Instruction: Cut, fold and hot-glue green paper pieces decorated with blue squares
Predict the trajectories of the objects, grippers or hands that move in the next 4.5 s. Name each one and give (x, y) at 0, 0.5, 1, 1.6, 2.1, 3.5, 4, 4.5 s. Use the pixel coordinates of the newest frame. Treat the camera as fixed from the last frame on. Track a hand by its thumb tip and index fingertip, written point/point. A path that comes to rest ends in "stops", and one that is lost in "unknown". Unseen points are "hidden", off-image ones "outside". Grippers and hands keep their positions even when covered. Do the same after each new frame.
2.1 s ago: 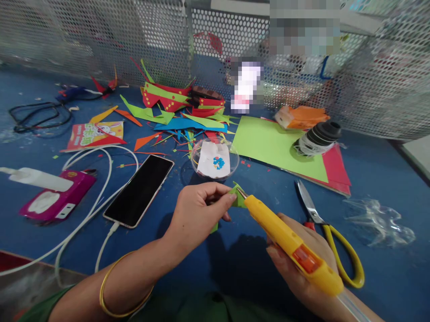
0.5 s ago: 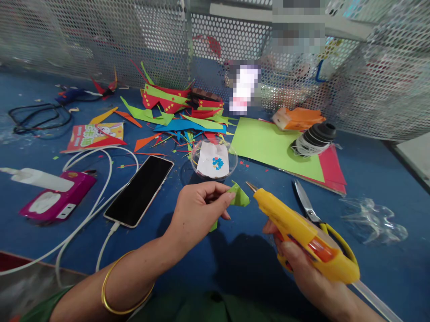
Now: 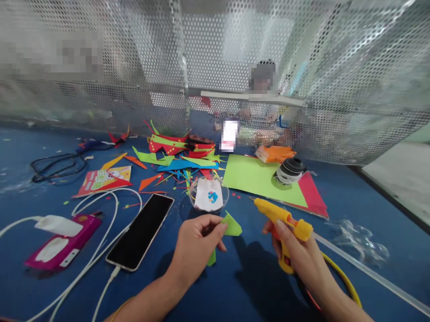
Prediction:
yellow hot glue gun: (286, 224) (376, 212) (370, 233) (373, 241) stops
green paper cutout: (229, 228) (226, 223) (231, 227) (234, 236) (236, 237) (232, 231) (245, 232) (253, 231)
small blue paper square: hidden hidden hidden hidden hidden (223, 190) (270, 238) (271, 234)
left hand: (228, 221)/(230, 228) (228, 219)/(227, 222) (231, 221)/(226, 225) (231, 232)/(235, 239) (230, 236)/(237, 243) (229, 228)/(234, 231) (247, 233)/(242, 221) (250, 239)/(255, 241)
right hand: (273, 220)/(265, 234) (352, 216)/(369, 228) (359, 231)/(366, 240) (256, 199)/(252, 198) (220, 192)/(221, 196) (223, 188)/(225, 192) (273, 237)/(270, 236) (275, 234)/(272, 240)

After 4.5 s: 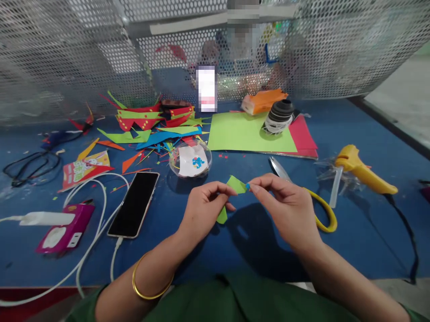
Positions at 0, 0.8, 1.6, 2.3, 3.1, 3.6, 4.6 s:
green paper cutout: (233, 187) (234, 192) (231, 183) (232, 191) (236, 198) (236, 199) (232, 199)
small blue paper square: (248, 186) (236, 193) (240, 186) hidden hidden hidden (236, 192)
right hand: (252, 185)/(250, 191) (250, 189)/(245, 193) (244, 188)/(247, 192) (240, 193)/(243, 199) (238, 191)/(243, 194) (238, 192)/(243, 193) (241, 193)/(238, 192)

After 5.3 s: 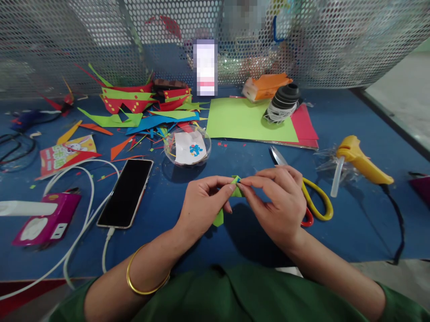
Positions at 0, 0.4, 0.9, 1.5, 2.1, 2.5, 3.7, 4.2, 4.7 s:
green paper cutout: (235, 190) (235, 189) (236, 190) (238, 189) (236, 186) (232, 186) (231, 189) (233, 183) (229, 178)
small blue paper square: (239, 180) (237, 180) (238, 181) (238, 180) (234, 176) (233, 177) hidden (234, 174) (231, 169)
right hand: (243, 182)/(243, 184) (243, 181)/(243, 182) (243, 181)/(243, 184) (245, 178)/(246, 177) (257, 171)/(254, 174) (242, 179)/(246, 171) (243, 184)/(243, 175) (246, 179)/(248, 171) (284, 168)/(284, 155)

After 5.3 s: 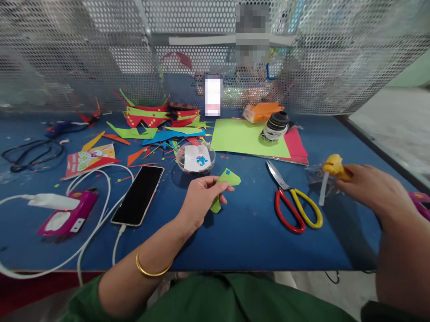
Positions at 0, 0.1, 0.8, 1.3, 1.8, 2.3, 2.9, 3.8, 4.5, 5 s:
yellow hot glue gun: (336, 167) (337, 167) (270, 201) (266, 205) (263, 204) (262, 204) (264, 204) (264, 205) (265, 206) (269, 210)
green paper cutout: (226, 181) (225, 180) (216, 174) stops
small blue paper square: (228, 172) (226, 171) (218, 166) (220, 168) stops
left hand: (232, 182)/(231, 187) (231, 181)/(230, 186) (222, 175)/(223, 181) (224, 176)/(225, 183) stops
right hand: (335, 177)/(340, 177) (338, 173)/(345, 174) (252, 207)/(244, 199) (250, 207)/(249, 209) (249, 205)/(247, 206) (248, 206)/(248, 208) (248, 204)/(250, 207) (249, 206)/(252, 208) stops

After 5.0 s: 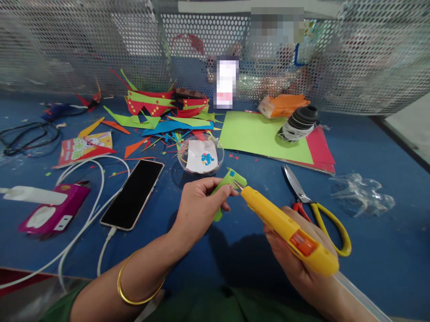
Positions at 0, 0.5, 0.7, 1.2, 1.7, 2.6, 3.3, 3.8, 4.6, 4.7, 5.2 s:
yellow hot glue gun: (289, 231) (324, 229) (361, 197) (381, 184) (387, 191) stops
green paper cutout: (228, 182) (228, 183) (229, 183) (234, 188) (238, 195) (242, 198) (236, 190) (236, 190) (250, 189) stops
small blue paper square: (232, 174) (231, 174) (232, 174) (237, 178) (242, 184) (246, 189) (238, 180) (240, 179) (255, 181) stops
small blue paper square: hidden hidden hidden hidden hidden hidden (213, 147) (272, 188) (264, 194) stops
left hand: (236, 185)/(237, 193) (235, 184)/(235, 193) (238, 184)/(236, 193) (244, 190)/(240, 198) (242, 196)/(245, 208) (240, 204)/(247, 214) (237, 194)/(242, 203) (244, 192)/(245, 198) (260, 193)/(255, 193) (259, 194)/(245, 180) (256, 198)/(251, 201)
right hand: (268, 230)/(269, 234) (293, 229)/(278, 220) (327, 200)/(314, 196) (372, 190)/(377, 197) (308, 149)/(304, 145) (214, 156)/(214, 159) (218, 145)/(216, 148) (273, 192)/(272, 192) (267, 194)/(264, 198) stops

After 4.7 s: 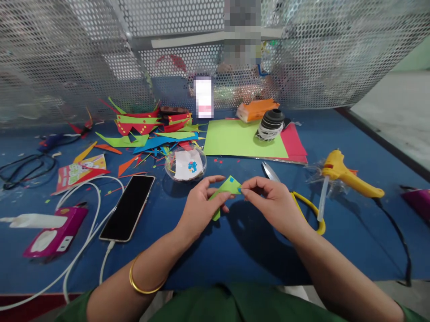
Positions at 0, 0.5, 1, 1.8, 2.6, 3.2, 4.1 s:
green paper cutout: (228, 188) (227, 189) (228, 192) (231, 191) (231, 190) (229, 197) (227, 201)
small blue paper square: (232, 180) (228, 180) (232, 185) (236, 184) (233, 181) (231, 189) (230, 193)
small blue paper square: (240, 190) (240, 189) (233, 197) (234, 199) (243, 191) (237, 196) (232, 199)
left hand: (234, 192)/(225, 182) (232, 196)/(230, 199) (233, 199)/(233, 203) (233, 202)/(233, 204) (230, 201)/(233, 201) (233, 197)/(232, 198) (238, 201)/(234, 204)
right hand: (242, 189)/(241, 194) (242, 190)/(242, 194) (237, 196)/(233, 198) (239, 196)/(238, 199) (243, 189)/(245, 194) (241, 193)/(242, 199) (235, 195)/(237, 201)

